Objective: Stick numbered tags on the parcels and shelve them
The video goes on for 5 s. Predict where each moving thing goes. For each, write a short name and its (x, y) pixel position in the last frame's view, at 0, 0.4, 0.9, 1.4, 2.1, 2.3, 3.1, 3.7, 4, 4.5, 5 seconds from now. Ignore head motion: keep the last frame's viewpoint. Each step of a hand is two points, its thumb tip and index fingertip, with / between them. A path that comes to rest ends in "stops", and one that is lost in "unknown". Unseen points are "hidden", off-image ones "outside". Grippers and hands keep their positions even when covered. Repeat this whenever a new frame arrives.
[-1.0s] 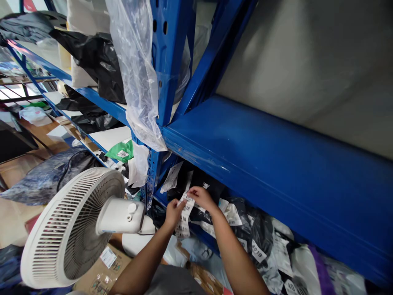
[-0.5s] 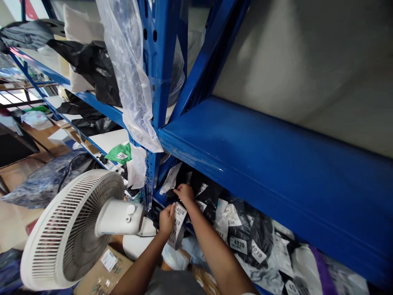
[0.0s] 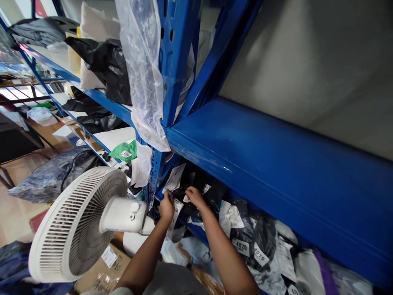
strip of white numbered tags: (174, 216) (175, 217) (180, 225) (185, 208) (182, 205) (181, 205) (173, 207) (174, 212) (174, 209) stops
left hand: (171, 196)/(171, 195) (171, 197)/(172, 196) (187, 211)/(182, 209) (187, 187)/(182, 189) (183, 195)/(183, 196) (183, 195)/(182, 195) (169, 185)/(170, 186) (171, 196)/(168, 192) (172, 192)/(169, 187) (172, 193)/(169, 190) (173, 188)/(174, 190)
right hand: (186, 190)/(185, 193) (184, 188)/(185, 192) (193, 193)/(187, 187) (188, 186)/(187, 185) (187, 188)/(187, 176) (188, 186)/(191, 176) (179, 185)/(174, 180) (184, 187)/(175, 182) (179, 186)/(175, 186) (181, 188)/(176, 189) (180, 188)/(179, 187)

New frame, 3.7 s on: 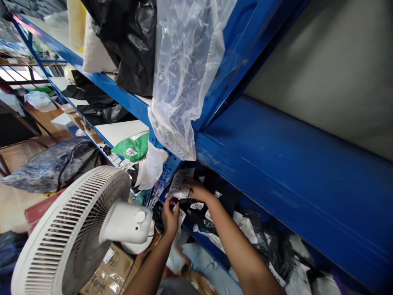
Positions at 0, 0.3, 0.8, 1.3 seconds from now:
left hand: (177, 202)/(174, 197) (179, 198)/(175, 192) (179, 200)/(176, 195) (180, 193)/(181, 194)
right hand: (190, 191)/(181, 185) (186, 190)/(181, 190) (189, 193)/(183, 194) (187, 193)/(187, 192)

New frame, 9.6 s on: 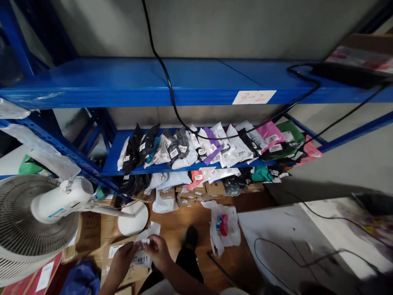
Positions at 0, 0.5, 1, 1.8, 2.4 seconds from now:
strip of white numbered tags: (143, 254) (177, 234) (197, 203) (185, 198) (183, 194)
white tag 4010: (143, 245) (181, 222) (198, 198) (180, 188) (183, 184)
white tag 4011: (142, 260) (178, 233) (198, 206) (182, 193) (183, 189)
left hand: (140, 244)/(137, 255) (170, 217)/(170, 208) (180, 180)/(180, 176) (184, 189)/(185, 187) (182, 182)/(181, 184)
right hand: (143, 247)/(146, 249) (184, 222)/(181, 226) (203, 196)/(201, 202) (184, 190)/(183, 190) (182, 181)/(183, 180)

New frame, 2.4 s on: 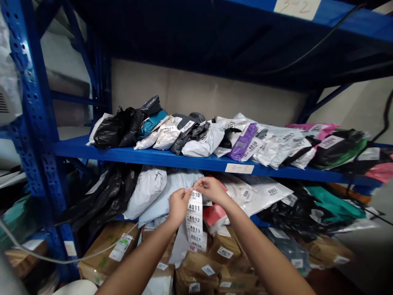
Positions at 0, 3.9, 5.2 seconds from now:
strip of white numbered tags: (195, 223) (155, 249) (101, 219)
white tag 4010: (195, 196) (191, 187) (191, 187)
white tag 4011: (195, 208) (154, 236) (155, 180)
white tag 4012: (195, 220) (155, 252) (107, 198)
white tag 4013: (195, 230) hidden (103, 210)
white tag 4017: (196, 239) hidden (101, 222)
right hand: (193, 188)/(195, 189) (159, 237)/(157, 238) (162, 183)/(167, 178)

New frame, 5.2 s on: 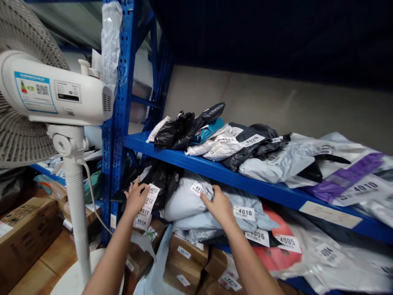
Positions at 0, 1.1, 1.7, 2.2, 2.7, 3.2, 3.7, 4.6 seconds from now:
strip of white numbered tags: (145, 209) (173, 225) (161, 224) (151, 220) (151, 222) (144, 219) (140, 218) (134, 189)
white tag 4012: (152, 192) (170, 178) (179, 182) stops
white tag 4013: (148, 202) (173, 205) (163, 205) (155, 203) (148, 191) (159, 188) (161, 186) (161, 186)
white tag 4017: (144, 212) (177, 219) (165, 220) (155, 217) (152, 202) (148, 197) (146, 195) hidden
left hand: (151, 188)/(151, 191) (167, 206)/(169, 212) (154, 204)/(159, 212) (149, 201)/(152, 203) (150, 200)/(151, 205) (139, 200)/(143, 209) (139, 199)/(139, 208) (127, 176)/(131, 180)
right hand: (205, 194)/(210, 190) (176, 176)/(173, 177) (160, 195)/(160, 199) (155, 199)/(158, 197) (152, 185)/(150, 187) (155, 190)/(153, 192) (141, 196)/(145, 194) (142, 191)/(140, 188)

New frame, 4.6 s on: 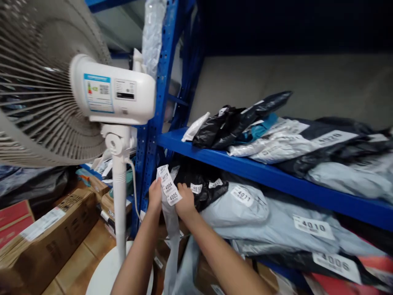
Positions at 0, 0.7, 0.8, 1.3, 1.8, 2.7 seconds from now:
strip of white numbered tags: (170, 188) outside outside outside outside outside
left hand: (164, 175)/(165, 178) outside outside outside outside outside
right hand: (175, 191)/(172, 188) outside outside outside outside outside

